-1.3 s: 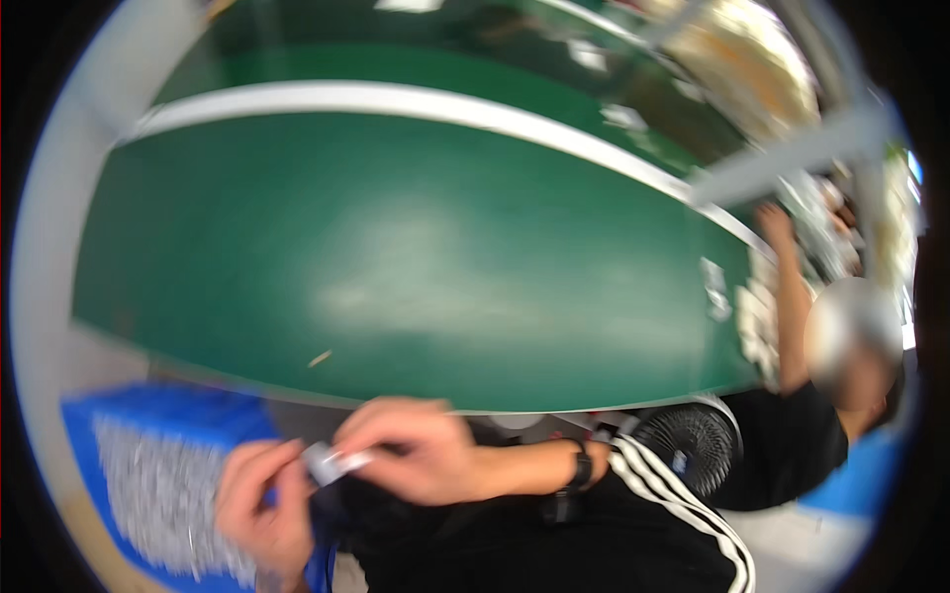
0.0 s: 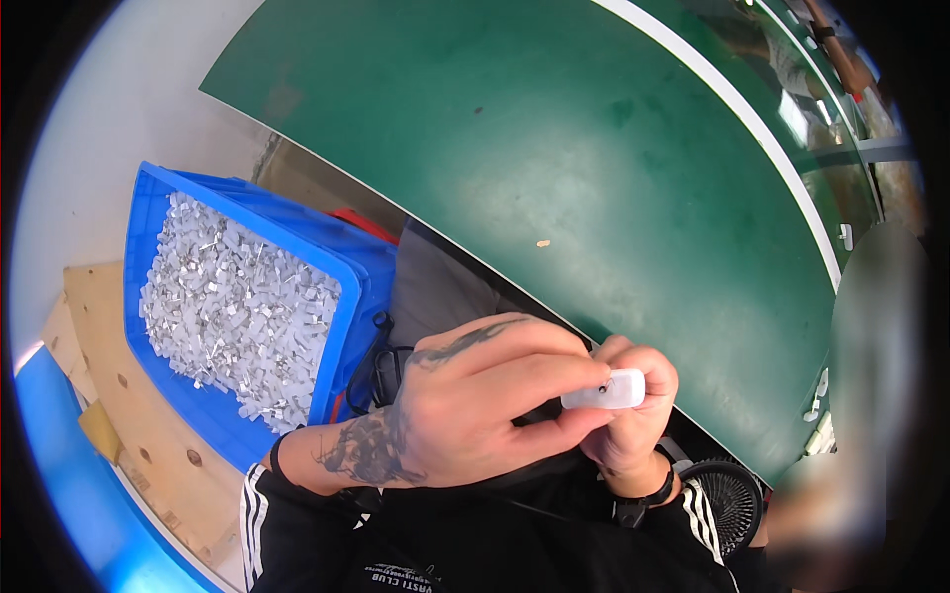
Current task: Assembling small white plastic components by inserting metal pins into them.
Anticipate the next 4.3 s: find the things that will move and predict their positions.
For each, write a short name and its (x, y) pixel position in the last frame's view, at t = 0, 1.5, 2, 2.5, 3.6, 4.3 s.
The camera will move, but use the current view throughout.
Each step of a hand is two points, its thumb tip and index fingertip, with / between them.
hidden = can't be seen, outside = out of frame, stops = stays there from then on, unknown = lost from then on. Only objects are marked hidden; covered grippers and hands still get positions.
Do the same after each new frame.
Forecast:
small white plastic component with metal pin: (606, 390) (735, 174) hidden hidden hidden hidden
right hand: (601, 396)/(602, 380) (756, 195)/(747, 195) unknown

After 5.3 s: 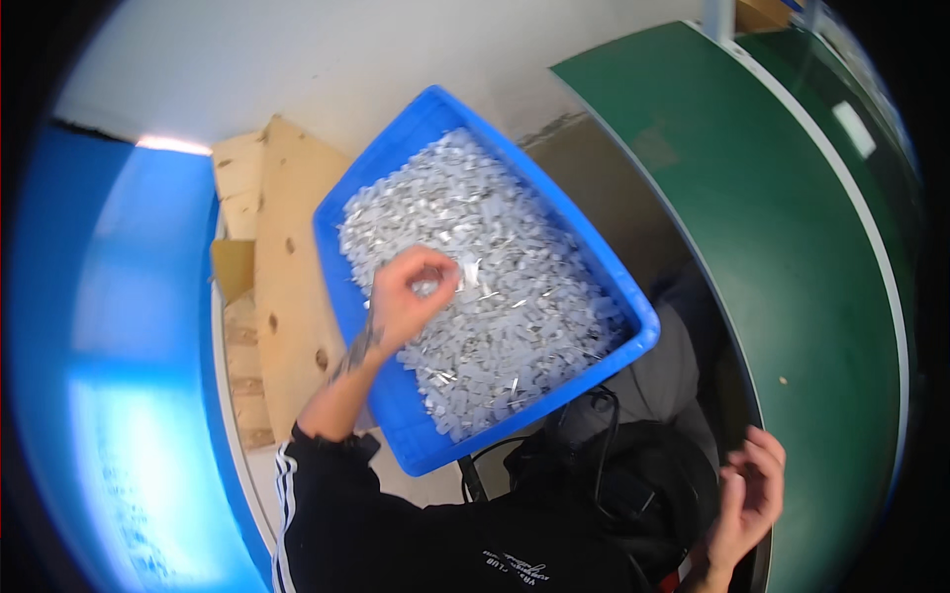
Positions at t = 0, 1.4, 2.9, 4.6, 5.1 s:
small white plastic component with metal pin: (468, 273) (740, 476) (752, 494) hidden hidden
left hand: (453, 278)/(450, 270) (721, 483)/(747, 448) (738, 504)/(764, 470) (392, 271)/(389, 265) (496, 298)/(502, 298)
right hand: (732, 474)/(749, 444) (740, 491)/(750, 480) (739, 495)/(745, 486) (855, 460)/(862, 441) (639, 433)/(663, 386)

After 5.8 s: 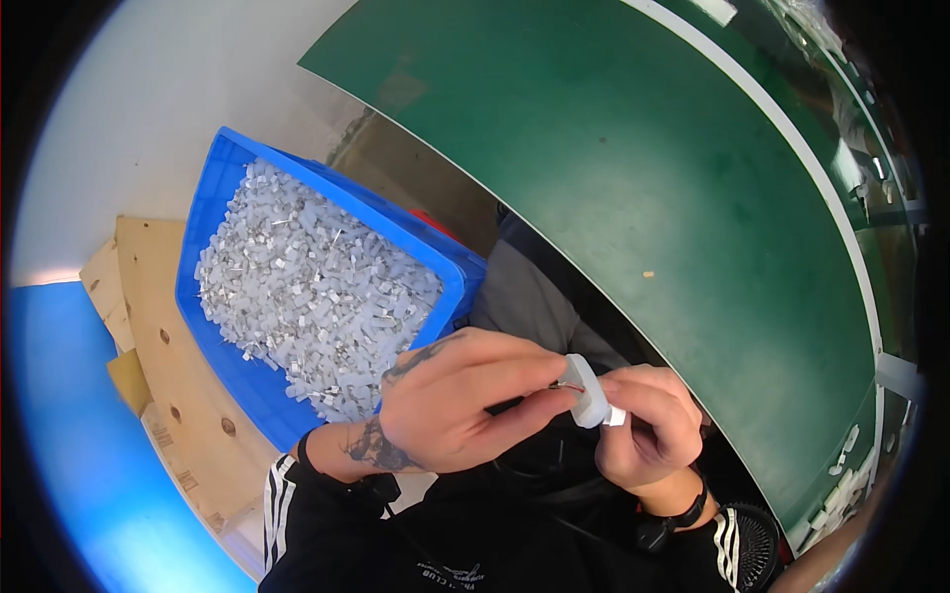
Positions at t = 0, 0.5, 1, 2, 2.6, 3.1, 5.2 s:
small white plastic component with metal pin: (586, 391) (603, 400) (618, 387) (637, 389) (829, 138) hidden hidden
left hand: (550, 395)/(548, 371) (583, 392)/(571, 379) (588, 423)/(586, 389) (617, 416)/(636, 363) (104, 446)/(97, 447) (271, 265)/(259, 252) (588, 446)/(603, 403)
right hand: (605, 392)/(608, 382) (604, 393)/(608, 381) (618, 390)/(623, 373) (639, 402)/(648, 387) (836, 144)/(832, 141) (824, 322)/(821, 297) (600, 420)/(606, 405)

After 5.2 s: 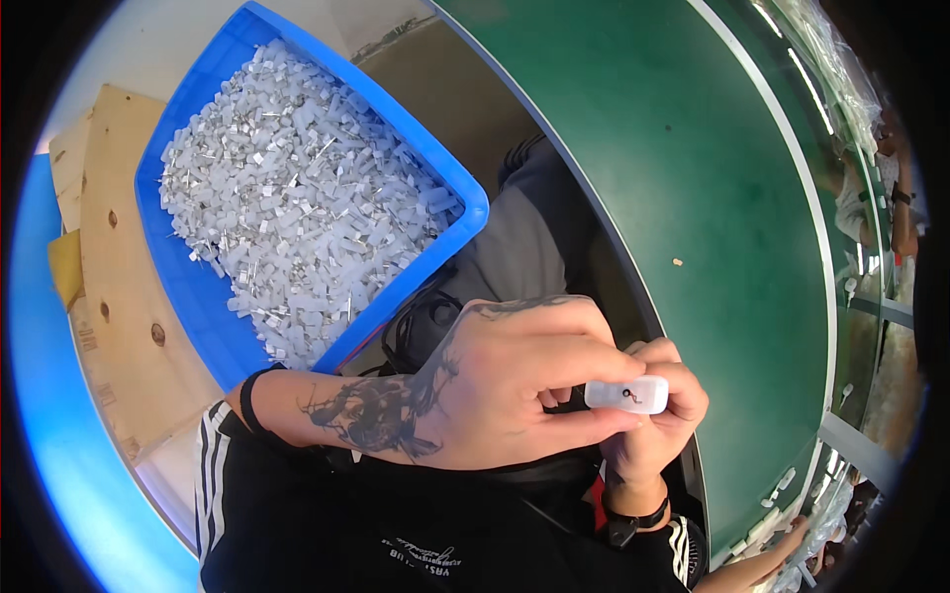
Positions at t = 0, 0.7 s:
small white plastic component with metal pin: (626, 394) (752, 341)
left hand: (608, 418)/(642, 373) (450, 263)/(464, 227)
right hand: (614, 394)/(620, 379) (750, 356)/(743, 325)

